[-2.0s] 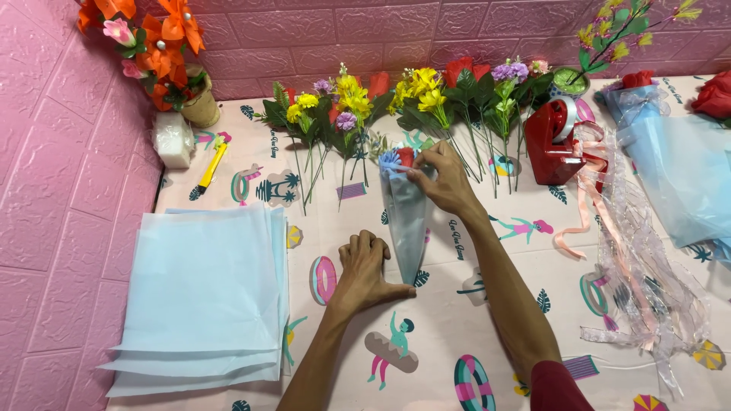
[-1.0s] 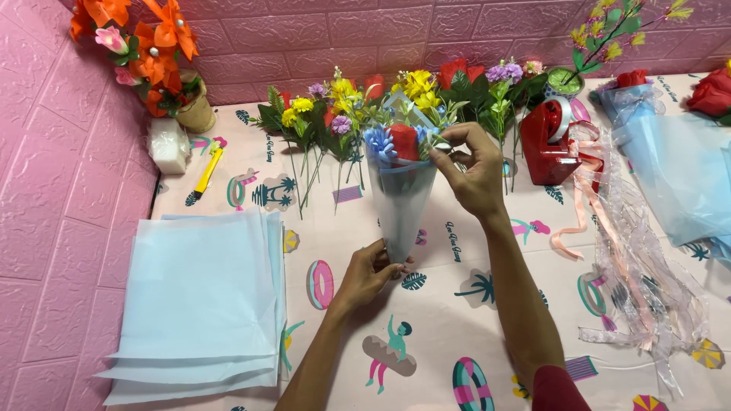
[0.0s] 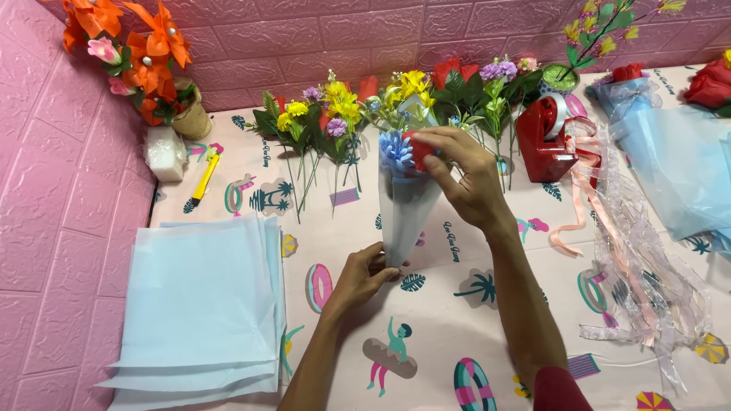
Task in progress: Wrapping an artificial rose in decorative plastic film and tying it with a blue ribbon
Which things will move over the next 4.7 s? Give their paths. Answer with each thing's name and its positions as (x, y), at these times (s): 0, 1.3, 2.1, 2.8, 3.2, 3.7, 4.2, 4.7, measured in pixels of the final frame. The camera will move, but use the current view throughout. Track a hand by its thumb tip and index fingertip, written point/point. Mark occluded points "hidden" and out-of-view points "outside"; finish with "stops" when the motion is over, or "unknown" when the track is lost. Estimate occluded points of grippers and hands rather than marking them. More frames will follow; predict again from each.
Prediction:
rose bouquet in blue film cone: (407, 188) (405, 189) (409, 222) (399, 211) stops
left hand: (399, 273)/(400, 252) (397, 277)/(402, 257) (402, 292)/(377, 289) (411, 299)/(385, 280) (415, 301)/(385, 277) (414, 304)/(386, 278) (414, 304)/(382, 275) (414, 295)/(379, 267)
right hand: (426, 153)/(415, 136) (428, 162)/(421, 139) (417, 147)/(414, 130) (420, 160)/(419, 144) (407, 180)/(406, 175) (398, 181)/(409, 174) (405, 168)/(410, 170) (410, 284)/(382, 267)

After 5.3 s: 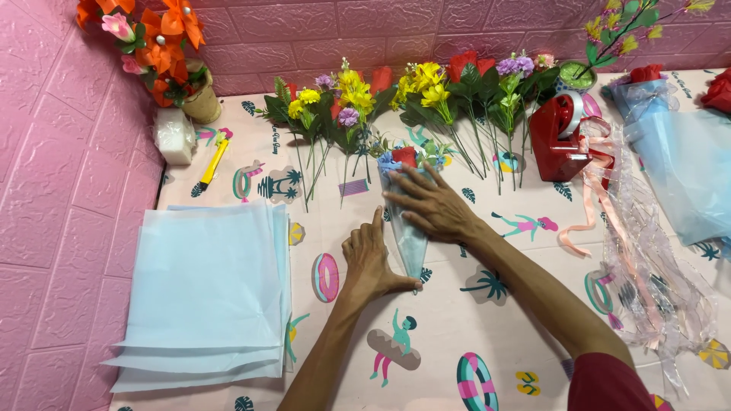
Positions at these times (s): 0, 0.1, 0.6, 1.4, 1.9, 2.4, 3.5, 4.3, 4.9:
sheer translucent ribbon strip: hidden hidden hidden (617, 202) (639, 193) (529, 179) (423, 206) (398, 207) (401, 216)
left hand: (423, 289)/(378, 210) (423, 289)/(380, 210) (409, 261)/(376, 207) (360, 214)/(363, 208) (364, 216)/(367, 211) (365, 219)/(366, 211) (305, 203)/(307, 203) (333, 213)/(336, 206) (337, 215)/(342, 210)
right hand: (402, 215)/(379, 195) (411, 189)/(396, 165) (450, 193)/(443, 167) (601, 190)/(603, 193) (665, 177)/(649, 185) (515, 171)/(511, 186) (545, 204)/(538, 200) (446, 180)/(445, 171) (418, 203)/(415, 176)

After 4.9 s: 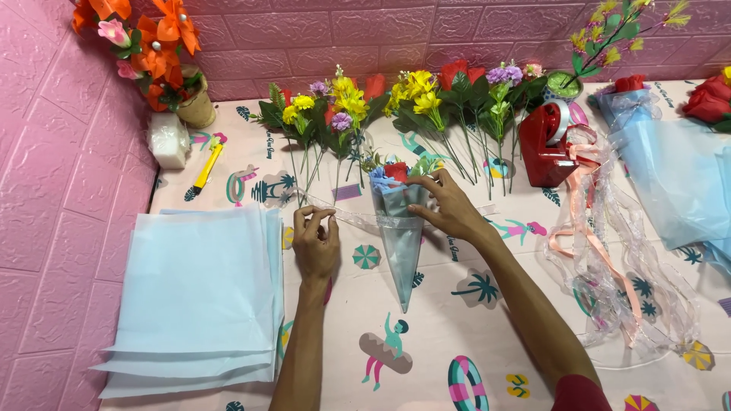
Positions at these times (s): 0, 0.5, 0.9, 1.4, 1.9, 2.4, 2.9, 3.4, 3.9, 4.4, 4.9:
sheer translucent ribbon strip: (393, 221) (394, 224) (396, 235) (435, 220) (405, 236) (411, 229) (414, 222) (425, 228) (413, 218) (409, 212) (417, 216)
left hand: (330, 220)/(335, 215) (332, 220)/(337, 215) (393, 237)/(395, 209) (375, 219)/(380, 221) (396, 229)/(402, 232) (388, 246)/(396, 243) (384, 211)/(395, 219) (397, 256)/(406, 257) (391, 234)/(398, 242) (386, 224)/(393, 229) (401, 197)/(411, 200)
right hand: (409, 208)/(407, 182) (411, 228)/(417, 225) (406, 241)/(405, 238) (497, 217)/(496, 220) (410, 244)/(408, 245) (438, 222)/(433, 230) (444, 230)/(440, 233) (452, 211)/(446, 213) (442, 215)/(438, 219) (439, 207)/(433, 213) (429, 216)/(423, 228)

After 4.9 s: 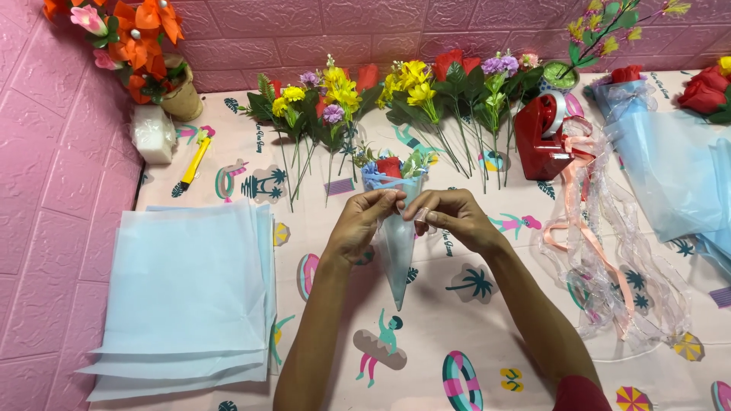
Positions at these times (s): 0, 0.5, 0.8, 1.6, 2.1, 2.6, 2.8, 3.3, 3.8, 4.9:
sheer translucent ribbon strip: (409, 213) (399, 206) (403, 202) (403, 194) (401, 197) (398, 203) (400, 208) (401, 206) (399, 207) (408, 204)
left hand: (393, 193)/(403, 196) (394, 190)/(401, 186) (390, 189)/(402, 180) (392, 196)/(401, 183) (400, 192)/(402, 187) (401, 198)/(391, 203) (400, 211)/(392, 211) (401, 197)/(409, 198) (393, 194)/(400, 195) (404, 209)/(415, 201)
right hand: (422, 214)/(416, 226) (410, 207)/(403, 211) (415, 198)/(402, 192) (418, 194)/(409, 173) (415, 196)/(403, 190) (408, 206)/(407, 195) (406, 213)/(406, 208) (405, 201)/(404, 198) (407, 204)/(404, 205) (414, 200)/(411, 194)

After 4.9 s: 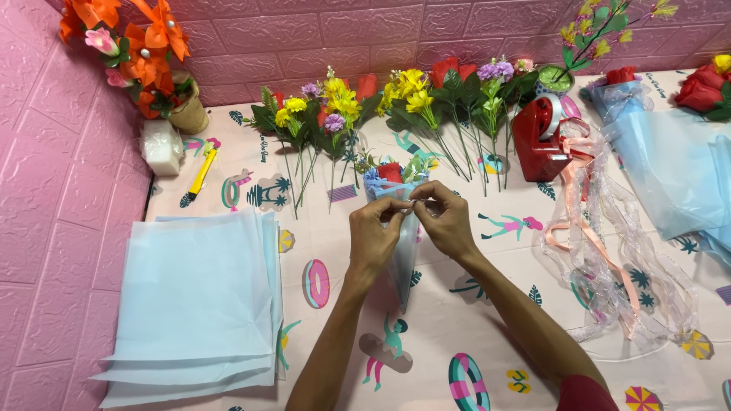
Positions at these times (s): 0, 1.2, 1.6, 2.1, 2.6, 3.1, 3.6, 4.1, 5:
sheer translucent ribbon strip: (408, 207) (408, 204) (394, 205) (390, 205) (390, 211) (396, 206) (392, 203) (399, 208) (402, 207)
left hand: (404, 211)/(414, 203) (403, 204)/(403, 202) (383, 201)/(382, 200) (384, 204)/(381, 202) (380, 191)/(382, 191) (385, 204)/(377, 185) (391, 207)/(376, 182) (401, 217)/(384, 187) (398, 220)/(378, 182)
right hand: (413, 203)/(411, 197) (415, 200)/(417, 189) (417, 207)/(401, 202) (417, 221)/(395, 201) (421, 223)/(393, 230) (420, 206)/(421, 199) (405, 234)/(400, 185) (409, 216)/(407, 212) (415, 210)/(412, 213)

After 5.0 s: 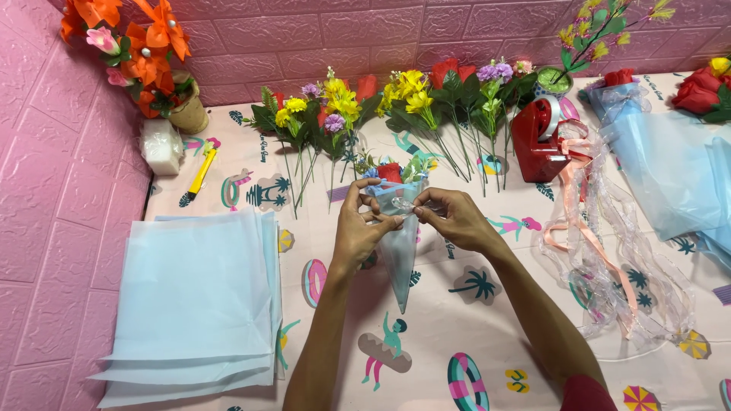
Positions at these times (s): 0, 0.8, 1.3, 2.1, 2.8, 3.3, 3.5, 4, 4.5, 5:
left hand: (398, 220)/(378, 182) (404, 212)/(396, 200) (402, 211)/(397, 203) (396, 207)/(396, 204) (406, 211)/(402, 198) (388, 201)/(383, 197) (383, 195)/(380, 192) (392, 204)/(378, 185) (398, 210)/(382, 182) (403, 212)/(399, 188)
right hand: (415, 210)/(413, 212) (411, 206)/(408, 204) (417, 198)/(415, 196) (416, 210)/(413, 208) (399, 221)/(396, 197) (413, 202)/(425, 176) (411, 209)/(422, 185) (404, 218)/(406, 186) (417, 202)/(421, 218) (412, 211)/(411, 207)

